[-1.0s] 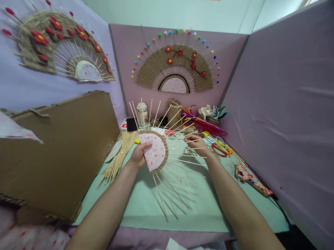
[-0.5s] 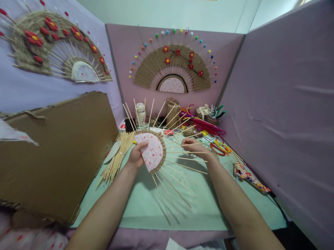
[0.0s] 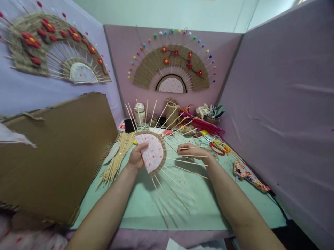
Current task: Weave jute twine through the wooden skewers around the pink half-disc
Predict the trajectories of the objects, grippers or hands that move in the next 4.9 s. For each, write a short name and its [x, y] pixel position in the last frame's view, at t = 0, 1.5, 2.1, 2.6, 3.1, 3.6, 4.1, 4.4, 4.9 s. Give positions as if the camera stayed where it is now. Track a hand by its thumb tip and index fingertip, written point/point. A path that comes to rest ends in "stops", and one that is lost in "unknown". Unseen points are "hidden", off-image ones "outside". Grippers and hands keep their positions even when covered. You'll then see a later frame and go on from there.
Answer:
pink half-disc fan with wooden skewers: [152, 151] [145, 148] [147, 148] [145, 148] [147, 150] [146, 149] [145, 148] [143, 146] [149, 148]
loose length of jute twine: [190, 154] [199, 149] [201, 150] [194, 149] [188, 148] [191, 148] [190, 149] [188, 150] [199, 152]
left hand: [149, 144]/[153, 139] [141, 140]/[145, 133] [141, 140]/[147, 135] [140, 140]/[146, 134] [143, 142]/[147, 138] [143, 141]/[146, 136] [142, 140]/[146, 134] [138, 138]/[141, 132] [143, 141]/[147, 135]
right hand: [178, 153]/[180, 154] [173, 155]/[171, 156] [171, 159]/[170, 162] unknown

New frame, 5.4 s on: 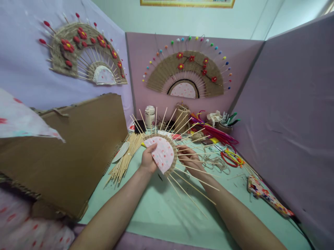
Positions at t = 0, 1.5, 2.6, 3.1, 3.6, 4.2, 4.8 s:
pink half-disc fan with wooden skewers: [162, 153] [169, 146] [161, 148] [160, 147] [155, 145] [150, 142] [151, 142]
loose length of jute twine: [213, 162] hidden [213, 163] [214, 162] [213, 163] [199, 158] [200, 158]
left hand: [158, 144]/[161, 140] [162, 144]/[165, 139] [162, 149]/[167, 143] [160, 148]/[165, 143] [156, 146]/[160, 140] [152, 143]/[153, 135] [153, 143]/[155, 136]

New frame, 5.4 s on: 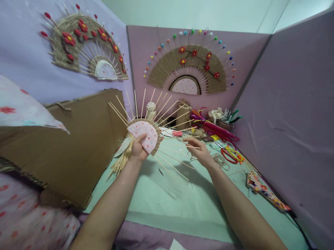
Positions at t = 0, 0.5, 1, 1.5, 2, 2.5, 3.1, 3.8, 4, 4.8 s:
pink half-disc fan with wooden skewers: [147, 135] [155, 138] [155, 138] [152, 136] [153, 136] [151, 136] [149, 135] [158, 139] [157, 139] [151, 136]
loose length of jute twine: [213, 158] [207, 158] [207, 158] [214, 159] [214, 159] [201, 156] [200, 156] [204, 160] [204, 160] [207, 158]
left hand: [148, 134]/[151, 128] [156, 137]/[164, 133] [155, 136]/[163, 132] [153, 135]/[157, 130] [154, 135]/[156, 130] [152, 134]/[153, 128] [150, 133]/[150, 127] [157, 136]/[164, 132] [155, 135]/[163, 132] [148, 133]/[158, 129]
right hand: [186, 145]/[184, 142] [169, 164]/[164, 166] [174, 163]/[172, 167] [180, 156]/[179, 158] [181, 154]/[180, 157] [199, 139]/[197, 138] [195, 144]/[193, 142] [170, 173]/[164, 175] [172, 171]/[165, 173] [244, 141]/[240, 143]

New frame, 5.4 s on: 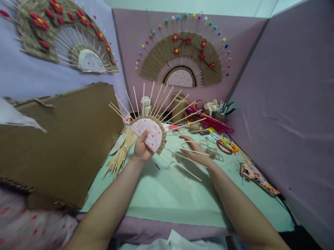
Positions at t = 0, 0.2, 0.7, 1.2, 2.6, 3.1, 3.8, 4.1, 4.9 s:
pink half-disc fan with wooden skewers: [150, 132] [156, 135] [155, 135] [151, 133] [167, 124] [168, 130] [173, 130] [174, 130] [167, 129]
loose length of jute twine: [210, 151] [202, 151] [203, 151] [209, 153] [210, 150] [209, 152] [213, 152] stops
left hand: [148, 130]/[154, 125] [153, 133]/[161, 129] [153, 132]/[162, 130] [150, 131]/[155, 125] [166, 120]/[171, 118] [177, 132]/[174, 130] [182, 134]/[179, 129] [185, 136]/[181, 129] [181, 134]/[182, 131]
right hand: [183, 149]/[180, 138] [171, 157]/[168, 145] [172, 155]/[171, 157] [181, 149]/[183, 152] [180, 161]/[180, 163] [183, 155]/[183, 153] [192, 141]/[192, 137] [193, 142]/[191, 141] [192, 142]/[190, 140]

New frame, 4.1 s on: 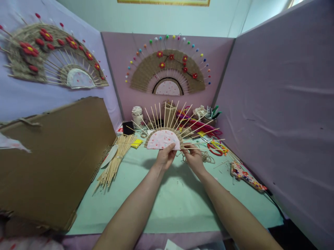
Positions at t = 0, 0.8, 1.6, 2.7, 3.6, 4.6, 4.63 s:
pink half-disc fan with wooden skewers: [164, 138] [157, 138] [152, 134] [152, 136] stops
loose length of jute twine: [204, 156] [203, 158] [193, 154] [193, 156] [194, 155] [184, 157] [184, 157]
left hand: [174, 143]/[170, 137] [170, 141]/[172, 138] [166, 139]/[164, 136] [166, 138]/[165, 135] [162, 136]/[162, 135] stops
right hand: [182, 148]/[180, 147] [181, 148]/[180, 146] [205, 135]/[205, 134] [170, 167]/[166, 169] [174, 164]/[170, 165] [187, 148]/[185, 146] [189, 146]/[187, 144]

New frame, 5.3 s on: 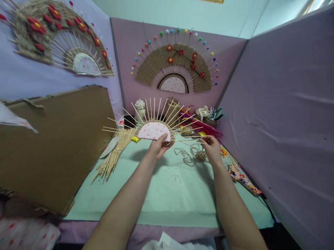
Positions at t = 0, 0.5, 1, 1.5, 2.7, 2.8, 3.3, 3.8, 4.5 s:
pink half-disc fan with wooden skewers: [155, 131] [180, 145] [174, 147] [157, 151] [159, 165] [162, 164] [165, 159] [161, 158] [164, 165]
loose length of jute twine: [191, 154] [208, 150] [201, 149] [191, 152] [188, 154] [189, 151] stops
left hand: [168, 134]/[166, 134] [191, 152]/[193, 151] [185, 157]/[188, 155] [170, 157]/[169, 154] [175, 170]/[174, 169] [176, 170]/[174, 168] [179, 162]/[180, 162] [174, 163]/[176, 164] [184, 189]/[190, 195]
right hand: [199, 139]/[202, 138] [198, 140]/[199, 139] [189, 142]/[188, 140] [202, 141]/[202, 138] [197, 144]/[198, 142] [199, 142]/[200, 139] [184, 174]/[177, 159] [176, 168]/[170, 160] [178, 173]/[172, 171]

